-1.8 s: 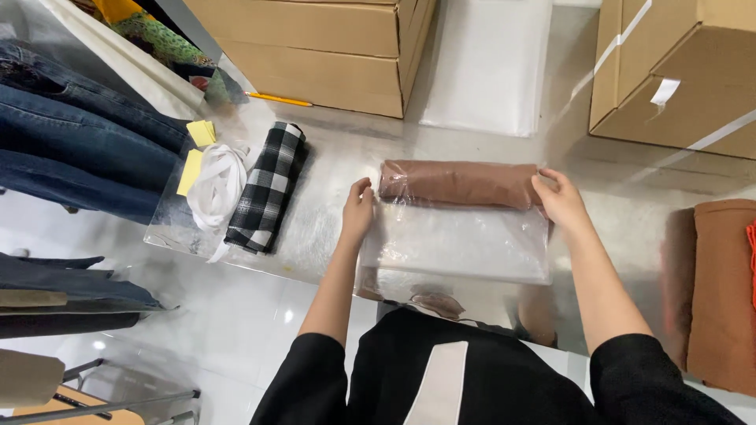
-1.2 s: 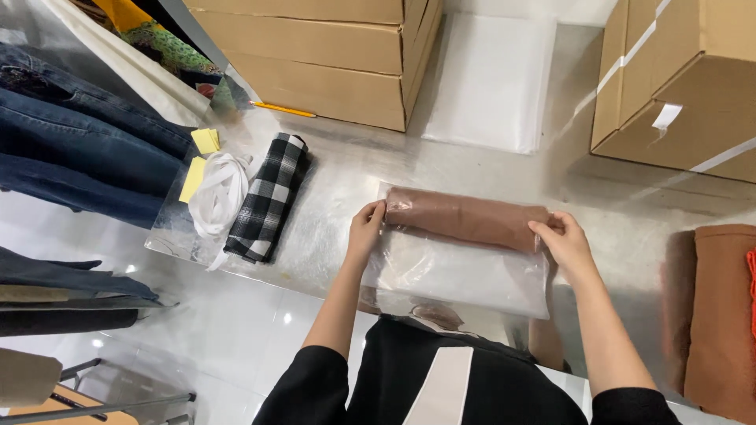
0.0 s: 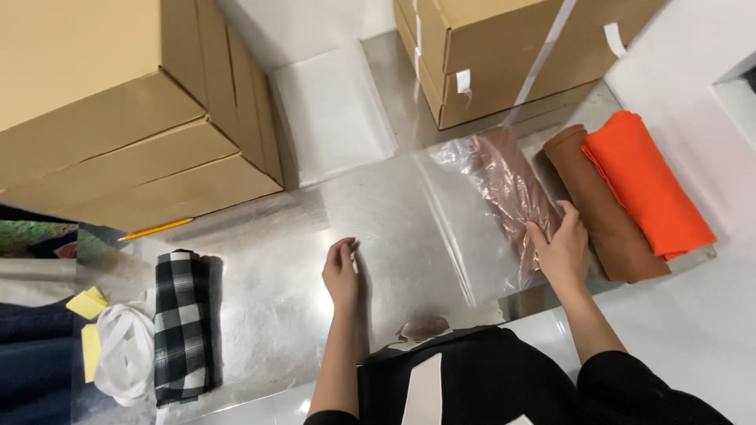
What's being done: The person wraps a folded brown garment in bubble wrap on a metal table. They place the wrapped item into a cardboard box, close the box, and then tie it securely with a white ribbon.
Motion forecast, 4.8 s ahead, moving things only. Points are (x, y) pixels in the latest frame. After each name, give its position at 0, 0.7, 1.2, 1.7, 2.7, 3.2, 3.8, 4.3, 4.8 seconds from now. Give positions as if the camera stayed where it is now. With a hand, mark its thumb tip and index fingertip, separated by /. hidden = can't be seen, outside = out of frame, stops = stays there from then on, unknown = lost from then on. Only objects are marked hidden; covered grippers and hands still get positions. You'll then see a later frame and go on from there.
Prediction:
brown garment in clear plastic wrap: (508, 203) (513, 176) stops
flat cardboard box: (94, 65) (94, 65) (94, 65) (94, 65) (110, 105) (93, 103) (74, 104) (66, 107) (281, 160)
left hand: (344, 245)/(352, 240) (370, 248)/(355, 226) (277, 320)/(239, 312) (263, 334)/(224, 323) (250, 306)/(227, 301) (2, 207)/(49, 228) outside/(46, 242) (30, 258)/(70, 277) (216, 320)/(208, 318)
right hand: (528, 225)/(561, 203) (444, 214)/(436, 203) (252, 82)/(230, 105) (153, 78)/(176, 70) (189, 91)/(192, 72) (209, 98)/(204, 77) (213, 117)/(205, 83) (238, 143)/(239, 110) (418, 213)/(412, 172)

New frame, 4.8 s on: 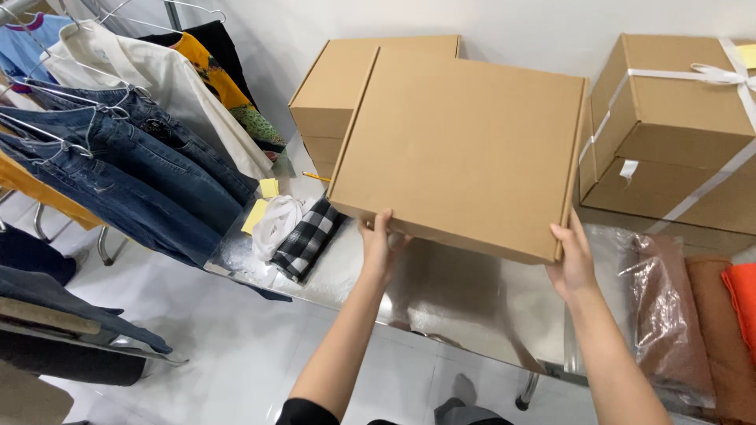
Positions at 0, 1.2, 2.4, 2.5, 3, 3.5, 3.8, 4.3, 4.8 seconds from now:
brown garment in clear plastic wrap: (659, 313) (659, 313) (637, 305) (636, 306) (627, 299) (620, 303) (637, 264) (468, 245) (440, 273)
flat cardboard box: (461, 151) (458, 312) (447, 192) (447, 192) (447, 192) (447, 192) (447, 192) (447, 192) (437, 220)
left hand: (394, 203)/(367, 214) (401, 334)/(388, 316) (520, 203)/(519, 189) (559, 226)/(559, 213) (577, 263)/(560, 255) (600, 267)/(585, 274) (615, 207)/(606, 208) (384, 190)/(399, 194) (348, 277)/(346, 265)
right hand: (554, 224)/(562, 197) (532, 330)/(543, 305) (655, 297)/(693, 295) (648, 294)/(681, 296) (627, 284)/(667, 289) (613, 295)/(660, 287) (635, 262)/(676, 251) (481, 254)/(464, 208) (439, 228)/(437, 209)

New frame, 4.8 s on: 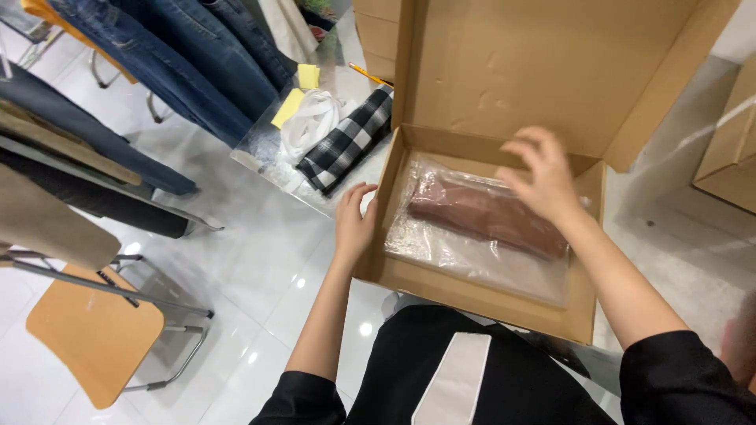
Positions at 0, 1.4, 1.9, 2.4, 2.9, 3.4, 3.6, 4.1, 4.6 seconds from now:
flat cardboard box: (499, 159) (495, 249) (475, 252) (477, 245) (503, 218) (541, 119) (540, 108) (519, 164) (502, 216)
left hand: (375, 201)/(376, 187) (339, 249)/(354, 239) (360, 289)/(353, 257) (364, 278)/(363, 252) (340, 197)/(354, 176) (373, 69)/(361, 43) (398, 75)/(371, 44) (351, 99)/(377, 83) (369, 149)/(393, 143)
right hand: (499, 172)/(504, 147) (595, 364)/(593, 357) (577, 394)/(581, 355) (568, 340)/(589, 329) (723, 314)/(675, 264) outside (738, 136)/outside outside/(706, 164) (653, 230)/(630, 220)

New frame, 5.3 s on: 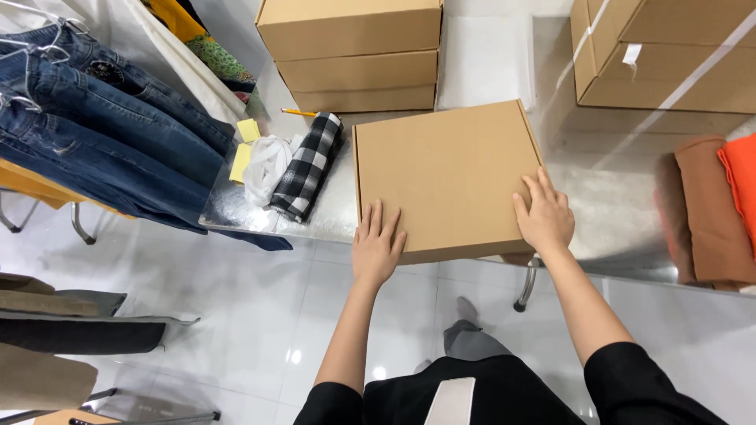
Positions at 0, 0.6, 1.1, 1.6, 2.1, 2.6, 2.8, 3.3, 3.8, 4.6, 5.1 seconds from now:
flat cardboard box: (446, 179) (455, 188) (456, 187) (453, 181) (449, 163) (447, 146) (447, 144) (443, 154) (443, 175) stops
left hand: (404, 234)/(399, 212) (397, 275)/(394, 222) (394, 272)/(395, 218) (410, 258)/(391, 206) (402, 233)/(389, 178) (397, 205)/(387, 152) (396, 204)/(386, 150) (395, 221)/(381, 165) (392, 255)/(377, 198) (387, 245)/(375, 189) (276, 162)/(270, 161)
right hand: (517, 197)/(525, 180) (489, 274)/(511, 216) (499, 277)/(508, 213) (495, 266)/(506, 204) (489, 238)/(500, 178) (480, 211)/(493, 154) (478, 211)/(492, 153) (480, 227)/(493, 168) (482, 261)/(494, 200) (378, 178)/(386, 154) (362, 135)/(370, 120)

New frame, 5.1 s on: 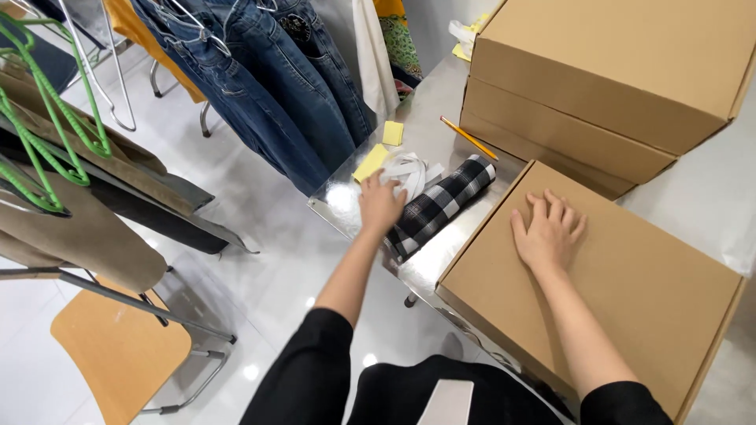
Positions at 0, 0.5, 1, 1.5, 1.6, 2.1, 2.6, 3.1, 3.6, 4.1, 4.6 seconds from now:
white ribbon: (408, 175) (399, 178) (372, 191) (269, 328) (258, 348) outside outside outside outside outside outside
left hand: (406, 191)/(400, 183) (389, 180)/(385, 173) (341, 186)/(342, 170) (152, 360)/(160, 331) (125, 398)/(135, 371) outside outside outside outside outside outside
right hand: (514, 214)/(531, 200) (515, 209)/(530, 193) (438, 236)/(433, 215) (342, 296)/(346, 263) (331, 309)/(332, 282) outside/(221, 422) (273, 403)/(276, 403) outside (245, 420)/(243, 404) outside outside

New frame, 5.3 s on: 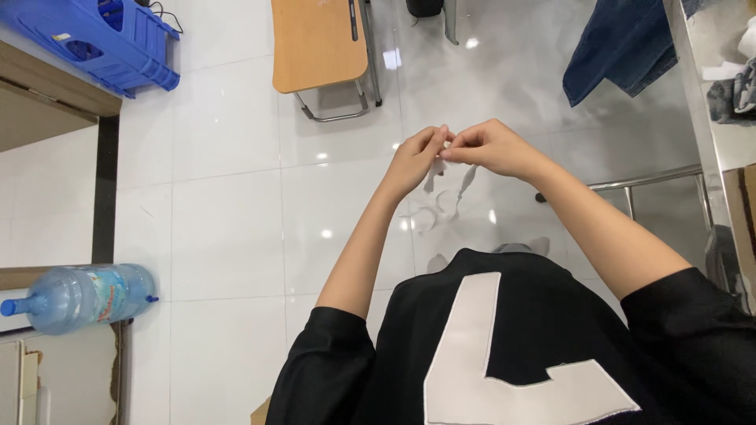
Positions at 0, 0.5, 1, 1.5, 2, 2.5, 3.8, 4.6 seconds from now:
flat cardboard box: (744, 218) (744, 218) (744, 218) (744, 218) (744, 218) (744, 218) outside outside
white ribbon: (445, 153) (486, 180) (620, 256) outside outside outside outside outside
left hand: (450, 128)/(459, 137) (450, 169)/(443, 182) (588, 215)/(564, 222) (699, 322)/(666, 303) outside outside outside outside
right hand: (447, 160)/(448, 165) (516, 169)/(522, 190) (688, 273)/(708, 309) outside outside outside outside outside

